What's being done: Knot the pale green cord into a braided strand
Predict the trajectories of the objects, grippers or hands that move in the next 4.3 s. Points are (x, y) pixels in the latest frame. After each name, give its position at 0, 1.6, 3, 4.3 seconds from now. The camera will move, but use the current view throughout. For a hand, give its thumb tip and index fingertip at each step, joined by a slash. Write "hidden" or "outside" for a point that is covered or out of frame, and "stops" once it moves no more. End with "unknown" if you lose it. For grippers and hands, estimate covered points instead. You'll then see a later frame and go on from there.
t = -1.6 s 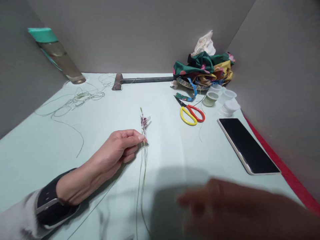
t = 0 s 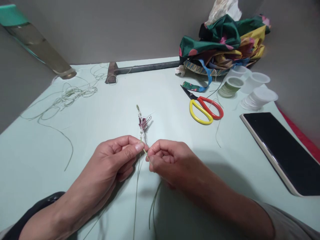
pale green braided cord with beads: (143, 147) (142, 151) (145, 157) (146, 146)
left hand: (148, 143)/(143, 158) (135, 144)/(136, 151) unknown
right hand: (151, 161)/(150, 162) (145, 156)/(145, 160) (145, 159)/(152, 165) (147, 155)/(156, 165)

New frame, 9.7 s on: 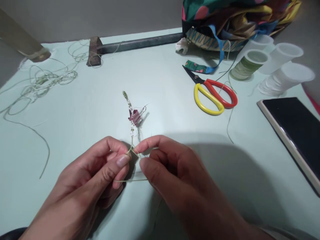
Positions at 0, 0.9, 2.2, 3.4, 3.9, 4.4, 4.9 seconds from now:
pale green braided cord with beads: (132, 148) (132, 152) (130, 149) (134, 159) (139, 162) (137, 161) (133, 148)
left hand: (150, 142)/(142, 151) (135, 140)/(131, 150) (129, 159)/(121, 168) unknown
right hand: (140, 163)/(134, 157) (145, 177)/(129, 173) (146, 175)/(128, 174) (139, 172)/(138, 181) (143, 169)/(141, 175) (142, 167)/(140, 174) (137, 168)/(140, 180)

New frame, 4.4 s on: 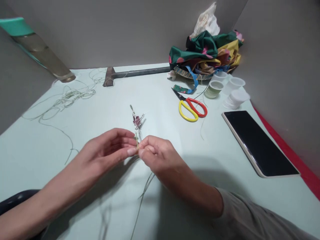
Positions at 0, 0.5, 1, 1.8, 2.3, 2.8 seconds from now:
pale green braided cord with beads: (138, 147) (135, 140) (137, 141) (137, 141) (137, 142) (136, 143)
left hand: (139, 149)/(135, 142) (138, 137)/(137, 147) (140, 139)/(135, 150) (142, 140)/(136, 151) (138, 141)/(134, 153) (143, 144)/(133, 154)
right hand: (140, 152)/(139, 156) (137, 152)/(139, 160) (144, 157)/(144, 162) (143, 157)/(143, 162) unknown

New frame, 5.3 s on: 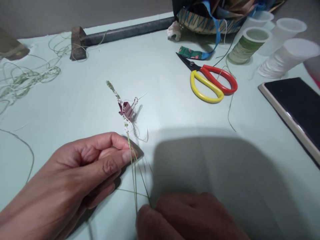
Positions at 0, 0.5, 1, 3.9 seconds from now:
pale green braided cord with beads: (130, 148) (132, 149) (132, 149) (121, 152)
left hand: (135, 139)/(136, 145) (137, 157)/(129, 167) (144, 157)/(123, 181) (121, 165)/(124, 169)

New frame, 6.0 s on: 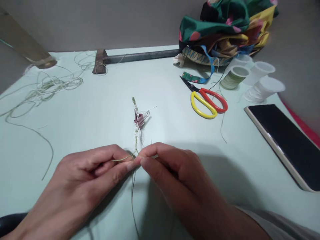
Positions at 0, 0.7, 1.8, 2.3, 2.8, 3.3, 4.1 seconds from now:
pale green braided cord with beads: (136, 151) (141, 155) (130, 156) (126, 159) (131, 157) (132, 154) (136, 152)
left hand: (132, 161)/(129, 168) (140, 152)/(136, 158) (130, 165)/(122, 181) (138, 166)/(117, 184) (141, 159)/(133, 183) (137, 164)/(135, 165) (139, 163)/(136, 177)
right hand: (140, 159)/(135, 176) (143, 161)/(132, 165) (149, 199)/(131, 165) (155, 205)/(121, 177) (151, 162)/(147, 171) (139, 173)/(135, 165) (153, 163)/(150, 172)

